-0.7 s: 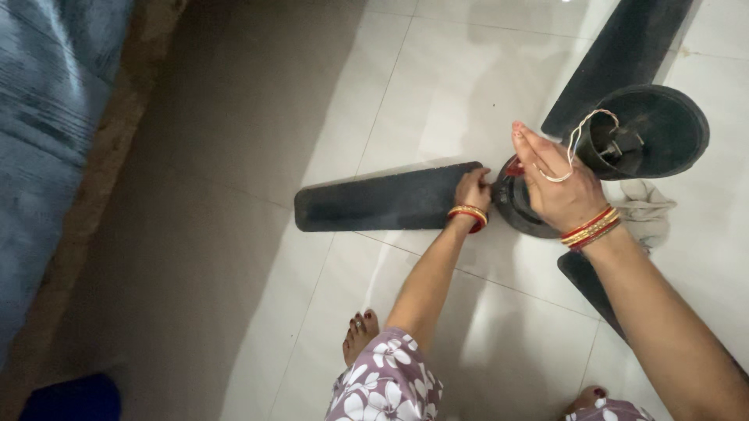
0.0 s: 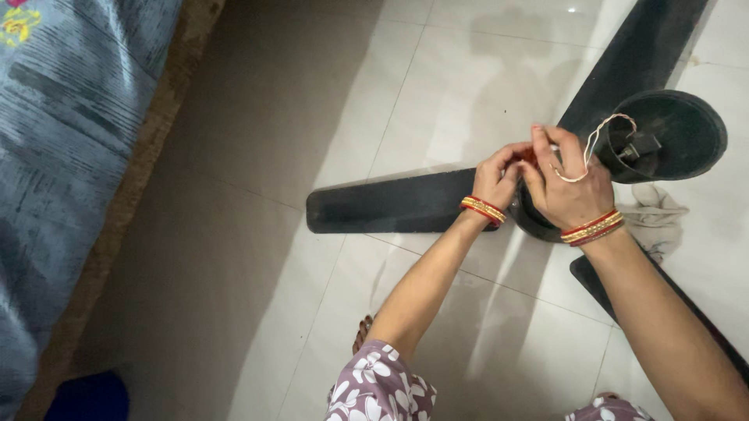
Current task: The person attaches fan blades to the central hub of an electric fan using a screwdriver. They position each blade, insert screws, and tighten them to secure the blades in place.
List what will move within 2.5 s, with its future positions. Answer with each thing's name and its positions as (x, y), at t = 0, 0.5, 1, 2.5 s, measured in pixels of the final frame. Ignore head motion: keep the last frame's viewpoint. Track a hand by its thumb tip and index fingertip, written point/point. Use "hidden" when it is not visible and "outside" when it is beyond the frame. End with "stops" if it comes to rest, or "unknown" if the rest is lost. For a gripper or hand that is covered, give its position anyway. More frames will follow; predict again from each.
red-handled screwdriver: (527, 157) (526, 162) (532, 161) (530, 173)
left hand: (517, 162)/(530, 145) (516, 159)/(521, 137) (525, 169)/(511, 128) (536, 181)/(538, 129)
right hand: (528, 167)/(532, 134) (536, 166)/(532, 135) (531, 162)/(524, 141) (524, 175)/(528, 153)

